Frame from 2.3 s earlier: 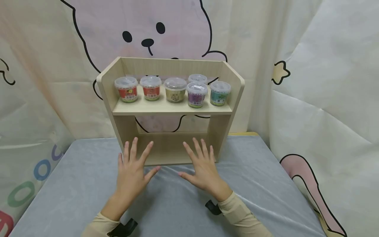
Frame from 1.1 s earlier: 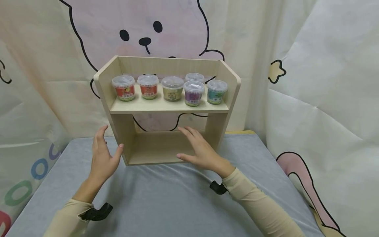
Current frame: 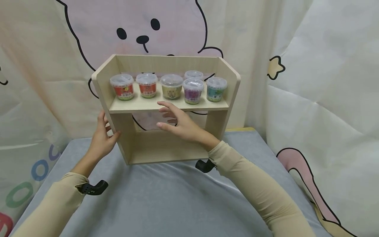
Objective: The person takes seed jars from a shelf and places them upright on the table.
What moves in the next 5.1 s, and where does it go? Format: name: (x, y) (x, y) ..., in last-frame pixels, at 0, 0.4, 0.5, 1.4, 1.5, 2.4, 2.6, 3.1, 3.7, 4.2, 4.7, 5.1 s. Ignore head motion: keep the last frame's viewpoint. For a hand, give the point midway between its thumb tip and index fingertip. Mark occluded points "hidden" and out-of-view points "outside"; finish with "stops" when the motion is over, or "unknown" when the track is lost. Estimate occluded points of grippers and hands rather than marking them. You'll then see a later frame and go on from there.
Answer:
seed jar with red label: (123, 87) (123, 87) (123, 87) (123, 87) (122, 87) (119, 94) (119, 94) (120, 96) (129, 102) (135, 125) (145, 154) (148, 166)
right hand: (160, 113) (147, 99) (142, 95) (125, 82) (125, 81) (124, 86) (120, 87) (121, 88) (132, 95) (140, 121) (148, 152) (150, 166)

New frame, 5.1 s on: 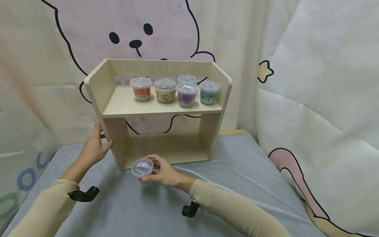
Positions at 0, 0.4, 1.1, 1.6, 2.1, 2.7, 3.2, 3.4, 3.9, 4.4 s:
seed jar with red label: (143, 170) (139, 177) (133, 184) (132, 187) stops
right hand: (145, 169) (142, 176) (135, 184) (134, 188) (134, 188) (138, 172) (145, 147) (148, 139) (148, 111) (142, 93)

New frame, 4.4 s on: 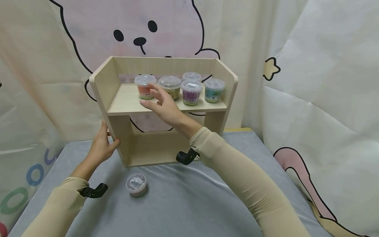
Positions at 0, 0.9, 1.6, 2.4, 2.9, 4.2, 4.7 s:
seed jar with orange-red label: (146, 87) (145, 86) (144, 86) (139, 90) (134, 95) (149, 113) (158, 126)
right hand: (147, 91) (147, 78) (146, 78) (140, 83) (136, 88) (153, 108) (161, 124)

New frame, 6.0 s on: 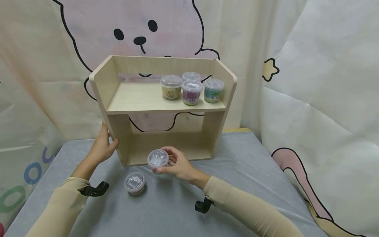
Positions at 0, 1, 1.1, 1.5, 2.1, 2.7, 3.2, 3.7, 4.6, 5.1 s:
seed jar with orange-red label: (158, 161) (156, 179) stops
right hand: (161, 160) (159, 179) (159, 180) (159, 180) (161, 179) (162, 169) (166, 148) (169, 119) (171, 87) (173, 81)

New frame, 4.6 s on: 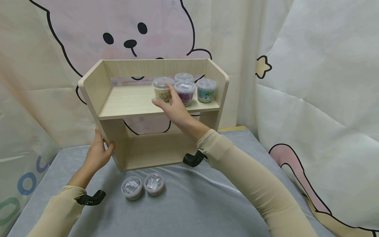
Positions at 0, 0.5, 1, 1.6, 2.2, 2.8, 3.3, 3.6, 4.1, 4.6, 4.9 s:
seed jar with yellow label: (163, 89) (163, 89) (160, 89) (157, 89) (153, 91) (149, 95) (149, 99) (151, 104) (156, 114) (162, 126) (166, 133)

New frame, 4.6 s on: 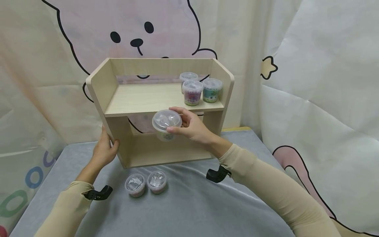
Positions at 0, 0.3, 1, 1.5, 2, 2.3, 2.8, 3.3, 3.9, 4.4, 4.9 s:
seed jar with yellow label: (167, 124) (171, 132) (174, 147) (177, 161) (176, 173) (176, 176) (177, 177) stops
right hand: (172, 119) (175, 127) (177, 145) (180, 159) (179, 171) (179, 176) (181, 177) (181, 178) (184, 167) (186, 147) (197, 121)

